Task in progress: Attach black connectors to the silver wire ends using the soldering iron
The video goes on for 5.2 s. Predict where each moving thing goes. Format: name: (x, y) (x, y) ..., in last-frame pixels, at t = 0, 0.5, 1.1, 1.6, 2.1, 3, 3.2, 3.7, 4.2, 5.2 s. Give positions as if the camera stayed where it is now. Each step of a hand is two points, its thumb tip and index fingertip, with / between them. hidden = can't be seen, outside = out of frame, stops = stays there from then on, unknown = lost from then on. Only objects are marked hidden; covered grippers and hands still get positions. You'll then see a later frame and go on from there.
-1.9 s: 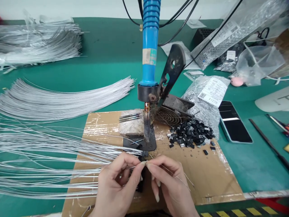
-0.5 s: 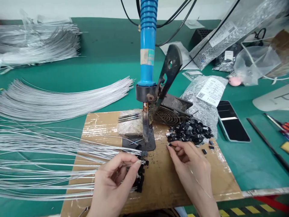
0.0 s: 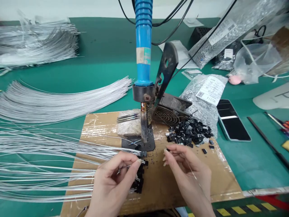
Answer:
small black connector: (168, 150) (159, 154) (147, 157) (146, 160) (146, 160) (143, 152) (143, 150) (143, 148) stops
small bunch of silver wires: (127, 166) (127, 165) (128, 164) (129, 164) (129, 164) (129, 157) (128, 156) (129, 152) stops
thin solder wire: (193, 175) (186, 174) (180, 177) (178, 178) (178, 178) (173, 172) (171, 177) (170, 174) stops
left hand: (138, 162)/(139, 166) (137, 160)/(138, 164) (139, 160)/(140, 166) (144, 161)/(144, 168) (143, 162)/(144, 169) (140, 153)/(140, 159) (139, 152)/(141, 159) (141, 149)/(142, 154) stops
right hand: (167, 152)/(166, 149) (160, 155)/(157, 152) (151, 156)/(147, 153) (149, 159)/(144, 155) (149, 159)/(145, 155) (163, 158)/(164, 172) (157, 157)/(160, 172) (155, 155)/(160, 169) (156, 154)/(162, 167) (156, 154)/(161, 167)

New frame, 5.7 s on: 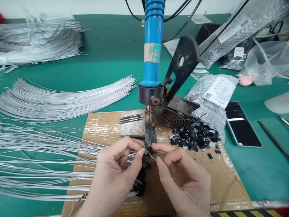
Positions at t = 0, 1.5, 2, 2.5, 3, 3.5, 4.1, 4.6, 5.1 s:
thin solder wire: (176, 181) (176, 182) (177, 183) (177, 185) (177, 186) (176, 188) (174, 191) stops
right hand: (159, 159)/(164, 173) (156, 160)/(162, 171) (157, 160)/(163, 172) (158, 160)/(162, 174) (157, 160)/(160, 172) (157, 162)/(159, 172) (157, 161)/(158, 172) (158, 160)/(157, 170) (157, 159)/(157, 169)

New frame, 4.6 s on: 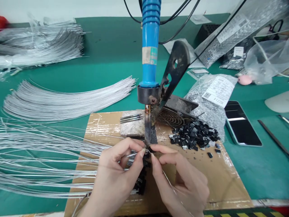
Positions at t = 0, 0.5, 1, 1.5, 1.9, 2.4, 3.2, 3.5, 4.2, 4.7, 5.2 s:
small bunch of silver wires: hidden hidden hidden hidden hidden hidden hidden (93, 106) (64, 149) (117, 179) (129, 180)
thin solder wire: (173, 188) (171, 189) (171, 189) (172, 189) (172, 190) (175, 189) (212, 168) (222, 163) (213, 176) (186, 183) (175, 189)
left hand: (143, 151)/(146, 158) (143, 151)/(146, 157) (145, 151)/(147, 156) (145, 151)/(147, 157) (143, 152)/(146, 158) (143, 153)/(145, 160) (107, 107)/(108, 106) (102, 103)/(102, 106) (93, 144)/(90, 150) (115, 173)/(108, 189) (139, 176)/(141, 185)

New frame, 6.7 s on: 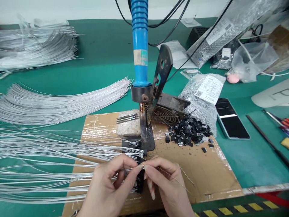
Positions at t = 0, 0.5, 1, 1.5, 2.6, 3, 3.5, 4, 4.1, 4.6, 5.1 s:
small black connector: (168, 140) (168, 140) (168, 140) (168, 140) (168, 140) (168, 140) (168, 140) (168, 140) (168, 140) (167, 139) (169, 149)
thin solder wire: (176, 178) (177, 178) (177, 179) (175, 179) (179, 174) (180, 174) (179, 175) (176, 180) (177, 181) (195, 175) (193, 172)
left hand: (139, 165)/(139, 178) (139, 166)/(139, 179) (138, 164)/(140, 175) (136, 163)/(138, 169) (139, 169)/(141, 175) (140, 169)/(142, 178) (139, 167)/(142, 172) (139, 167)/(141, 171) (139, 167)/(140, 171) (135, 165)/(136, 165) (135, 163)/(136, 165)
right hand: (146, 166)/(142, 170) (148, 167)/(144, 174) (148, 163)/(142, 168) (145, 164)/(142, 167) (147, 167)/(147, 175) (147, 169)/(147, 177) (149, 165)/(146, 172) (150, 165)/(145, 169) (149, 166)/(144, 168) (168, 140)/(170, 142) (167, 150)/(167, 150)

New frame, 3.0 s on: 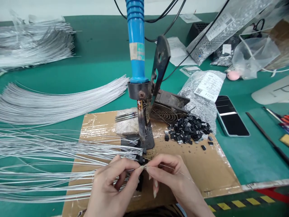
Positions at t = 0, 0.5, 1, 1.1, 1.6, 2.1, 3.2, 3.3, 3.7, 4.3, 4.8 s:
small black connector: (167, 137) (167, 137) (167, 137) (167, 137) (167, 137) (168, 147) (145, 164) (145, 164) (146, 163) (144, 154) (142, 148)
small bunch of silver wires: (129, 171) (129, 168) (129, 168) (130, 167) (127, 165) (127, 164) (128, 165) (128, 165) (128, 166) (128, 157) (127, 151)
thin solder wire: (179, 172) (178, 173) (175, 178) (176, 179) (195, 172) (192, 170) (176, 178) (176, 178) (176, 181) (172, 177) (169, 176)
left hand: (139, 167)/(141, 176) (138, 166)/(141, 171) (138, 165)/(140, 170) (138, 165)/(139, 169) (134, 163)/(135, 164) (134, 161)/(135, 164) (141, 164)/(139, 169) (142, 165)/(139, 170) (141, 164)/(139, 170) (142, 154)/(139, 160) (140, 148)/(138, 152)
right hand: (146, 167)/(146, 175) (148, 163)/(145, 171) (149, 164)/(144, 167) (148, 164)/(143, 167) (167, 138)/(170, 141) (166, 148)/(166, 148) (146, 161)/(143, 163) (146, 161)/(144, 163) (152, 158)/(144, 158) (166, 157)/(165, 174) (155, 158)/(161, 172)

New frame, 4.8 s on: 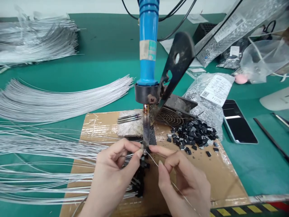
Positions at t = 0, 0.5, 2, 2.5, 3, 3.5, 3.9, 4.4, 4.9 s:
right hand: (158, 164)/(165, 180) (159, 163)/(166, 178) (159, 164)/(165, 177) (158, 163)/(164, 177) (157, 163)/(163, 177) (157, 163)/(161, 177) (157, 162)/(160, 176) stops

